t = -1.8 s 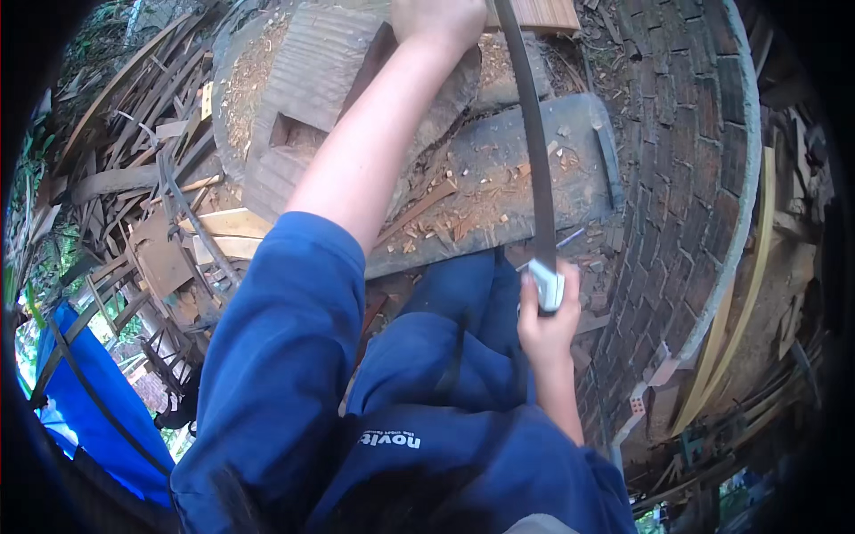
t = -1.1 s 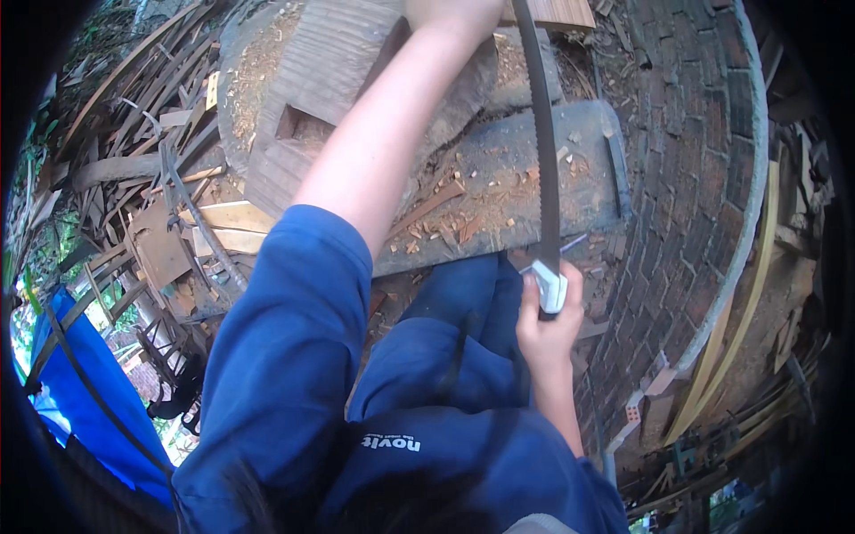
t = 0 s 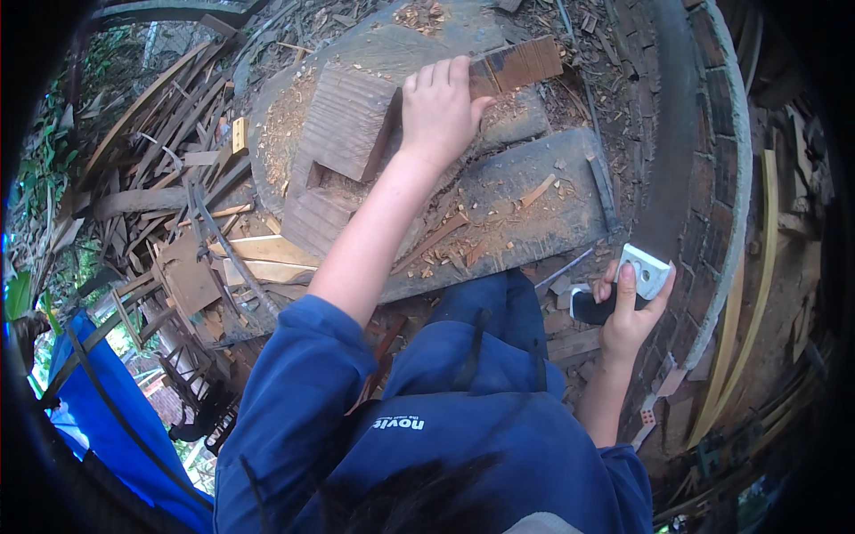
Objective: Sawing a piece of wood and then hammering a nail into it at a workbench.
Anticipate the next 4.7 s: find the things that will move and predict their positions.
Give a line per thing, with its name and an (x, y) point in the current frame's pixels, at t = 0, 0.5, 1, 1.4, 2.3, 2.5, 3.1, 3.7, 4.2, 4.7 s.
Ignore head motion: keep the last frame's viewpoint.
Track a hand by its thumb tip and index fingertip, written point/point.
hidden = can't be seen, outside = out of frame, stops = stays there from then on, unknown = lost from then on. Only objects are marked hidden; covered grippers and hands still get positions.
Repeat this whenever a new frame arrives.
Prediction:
hand saw with white and black handle: (671, 167) (655, 252) (634, 255) (519, 182) (509, 214) (507, 221) (520, 226) (505, 172) (515, 217) (500, 170)
short reddish-brown wooden plank: (492, 73) (450, 95) (457, 86) (476, 78) (487, 75) (490, 80) (498, 87) (506, 92) (478, 91) (489, 94)
left hand: (483, 84)/(463, 63) (422, 118)/(427, 89) (441, 95)/(424, 83) (452, 69)/(438, 57) (455, 56)/(444, 60) (447, 43)/(442, 54) (458, 48)/(453, 59) (455, 38)/(446, 51) (461, 46)/(454, 58) (467, 48)/(458, 62)
right hand: (626, 264)/(646, 245) (606, 328)/(620, 314) (587, 344)/(603, 325) (520, 279)/(535, 258) (508, 329)/(524, 308) (504, 341)/(520, 319) (518, 305)/(532, 281) (507, 239)/(521, 211) (515, 306)/(531, 276) (498, 235)/(515, 207)

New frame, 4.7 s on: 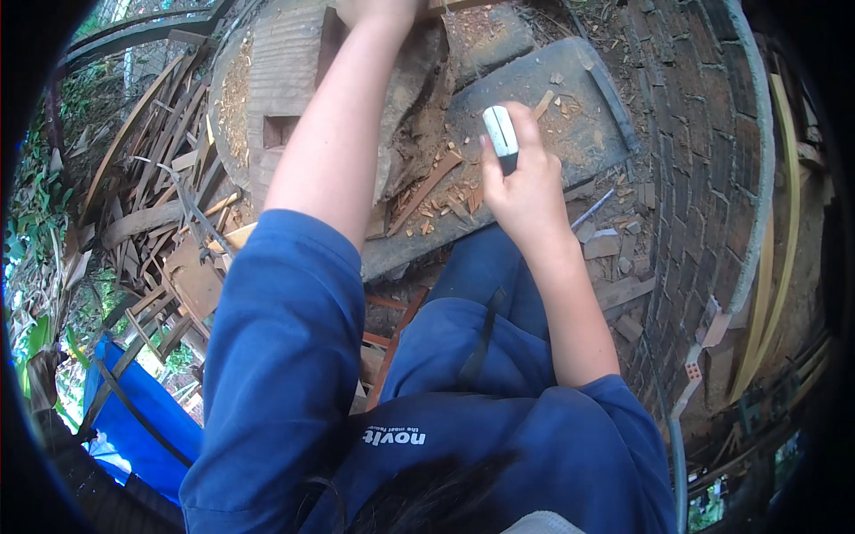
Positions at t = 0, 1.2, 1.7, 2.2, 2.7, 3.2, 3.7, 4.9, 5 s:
hand saw with white and black handle: (473, 73) (458, 39) (476, 30) (507, 85) (508, 116) (517, 147) (518, 150) (474, 42) (473, 39)
short reddish-brown wooden plank: (448, 5) outside outside outside outside outside outside stops
right hand: (489, 154)/(502, 115) (472, 129)/(486, 80) (491, 118)/(503, 85) (522, 216)/(540, 184) (527, 244)/(542, 215) (538, 317)/(552, 293) (532, 253)/(546, 216) (484, 125)/(498, 90) (483, 128)/(496, 94)

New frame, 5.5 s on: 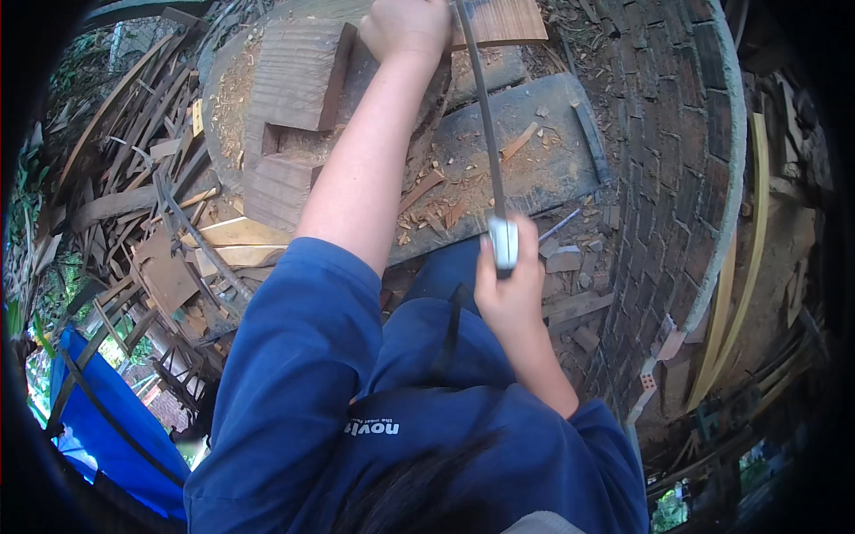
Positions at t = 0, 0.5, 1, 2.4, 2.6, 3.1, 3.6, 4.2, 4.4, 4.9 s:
hand saw with white and black handle: (488, 131) (493, 150) (485, 114) (483, 83) (479, 78) (485, 82) (497, 123) (503, 119) (500, 110) (472, 146)
short reddish-brown wooden plank: (474, 23) (469, 21) (478, 29) (481, 28) (482, 29) (480, 33) (477, 24) (481, 43) stops
left hand: outside/(425, 6) outside/(417, 1) outside/(421, 0) outside/(428, 4) outside/(431, 6) outside/(436, 8) outside/(427, 5) outside/(453, 13) stops
right hand: (488, 261)/(504, 234) (492, 244)/(507, 206) (479, 206)/(498, 173) (477, 170)/(496, 140) (468, 155)/(491, 124) (473, 162)/(496, 128) (497, 243)/(519, 211) (564, 276)/(575, 246) (569, 265)/(579, 237) (561, 294)/(568, 268)

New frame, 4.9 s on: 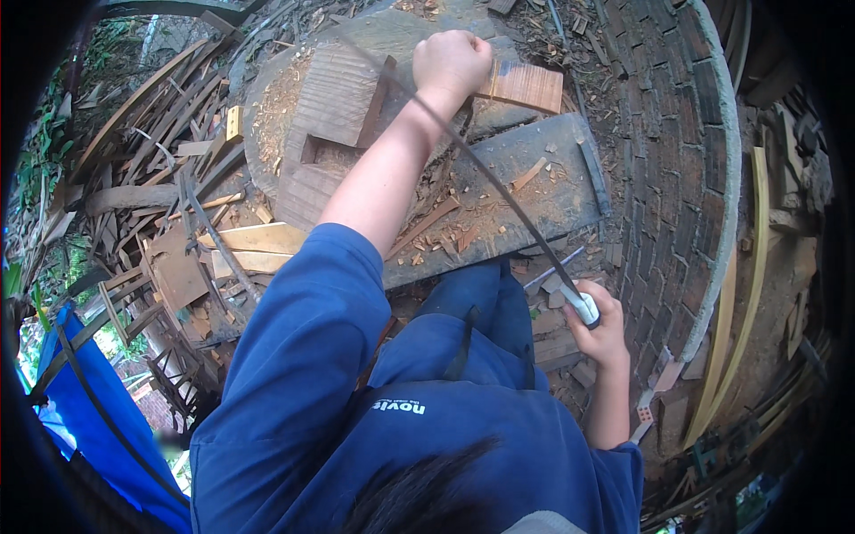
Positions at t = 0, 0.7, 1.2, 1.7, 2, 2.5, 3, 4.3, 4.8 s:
hand saw with white and black handle: (488, 174) (524, 156) (521, 154) (517, 152) (513, 167) (523, 166) (523, 168) (508, 127) (517, 162)
short reddish-brown wooden plank: (497, 81) (493, 67) (494, 61) (493, 59) (496, 62) (487, 60) (480, 61) (491, 65) (486, 56)
left hand: (481, 44)/(476, 53) (463, 37)/(460, 48) (457, 34)/(453, 47) (460, 34)/(456, 44) (463, 34)/(455, 41) (469, 88)/(457, 39) (462, 86)/(444, 55) (454, 59)/(448, 55) (450, 54)/(441, 49)
right hand: (561, 309)/(568, 284) (532, 287)/(546, 267) (525, 275)/(540, 253) (526, 268)/(538, 245) (517, 295)/(531, 273) (532, 293)/(547, 267) (533, 297)/(548, 269) (523, 234)/(532, 209) (535, 282)/(545, 256)

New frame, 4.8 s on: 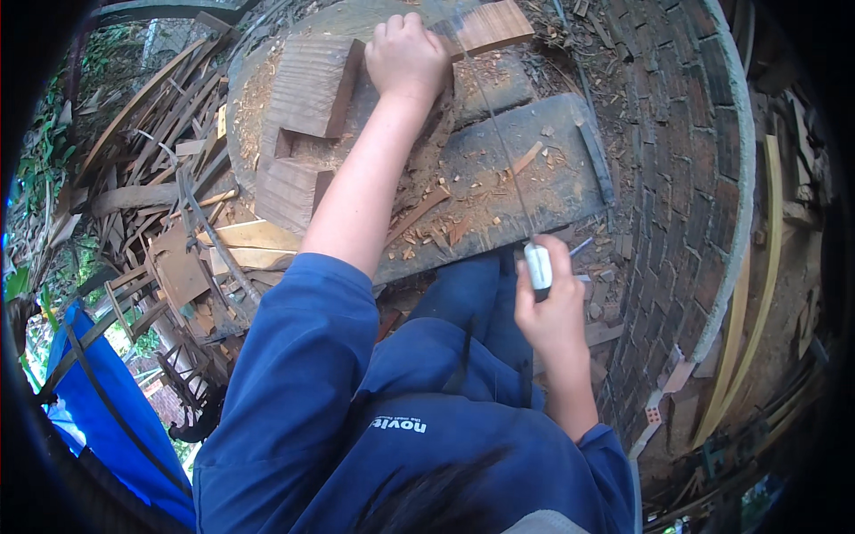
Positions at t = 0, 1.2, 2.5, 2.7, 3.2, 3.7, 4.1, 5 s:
hand saw with white and black handle: (502, 144) (498, 147) (489, 131) (466, 83) (481, 96) (500, 123) (493, 122) (519, 164)
left hand: (426, 34)/(417, 29) (438, 35)/(430, 24) (428, 34)/(425, 28) (430, 34)/(426, 28) (430, 31)/(426, 24) (436, 30)/(434, 19) (434, 28)/(433, 17) (434, 22)/(426, 15)
right hand: (526, 278)/(536, 249) (510, 247)/(521, 217) (508, 244)/(522, 208) (489, 200)/(501, 166) (501, 199)/(512, 171) (512, 215)/(522, 188) (504, 209)/(515, 168) (534, 332)/(547, 312)

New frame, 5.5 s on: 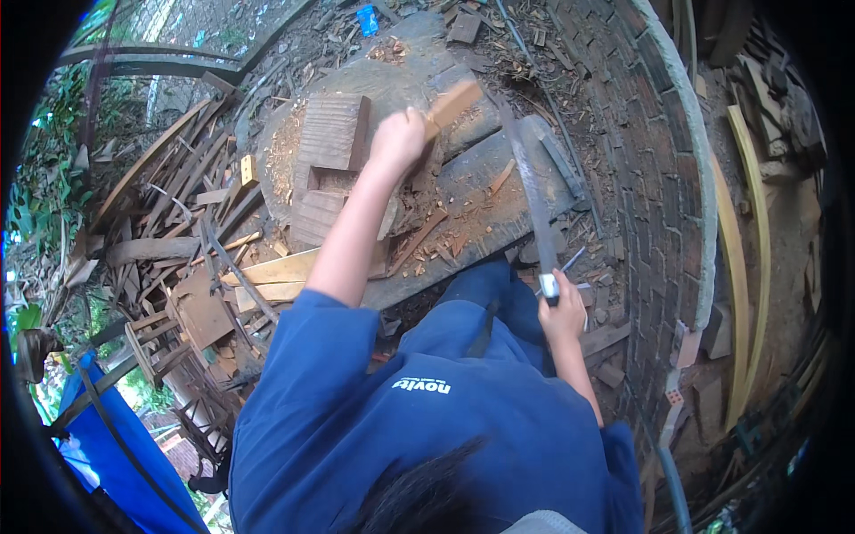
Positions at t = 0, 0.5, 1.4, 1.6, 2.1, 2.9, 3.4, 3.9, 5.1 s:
hand saw with white and black handle: (533, 198) (503, 183) (506, 196) (507, 195) (512, 187) (448, 148) (454, 152) (464, 173) (463, 175)
short reddish-brown wooden plank: (438, 115) (491, 242) (508, 259) (448, 147) (425, 97) stops
left hand: (413, 111)/(409, 125) (474, 233)/(464, 250) (482, 270)/(480, 255) (449, 174)/(424, 148) (429, 98)/(402, 94) (407, 92)/(400, 97) (408, 92)/(400, 93) (407, 95)/(402, 94) (402, 88)/(397, 88)
right hand: (546, 295)/(556, 270) (524, 269)/(533, 242) (565, 232)/(543, 237) (511, 243)/(539, 226) (526, 260)/(535, 240) (497, 241)/(500, 216) (507, 254)/(509, 233) (507, 265)/(510, 246) (491, 230)/(496, 220)

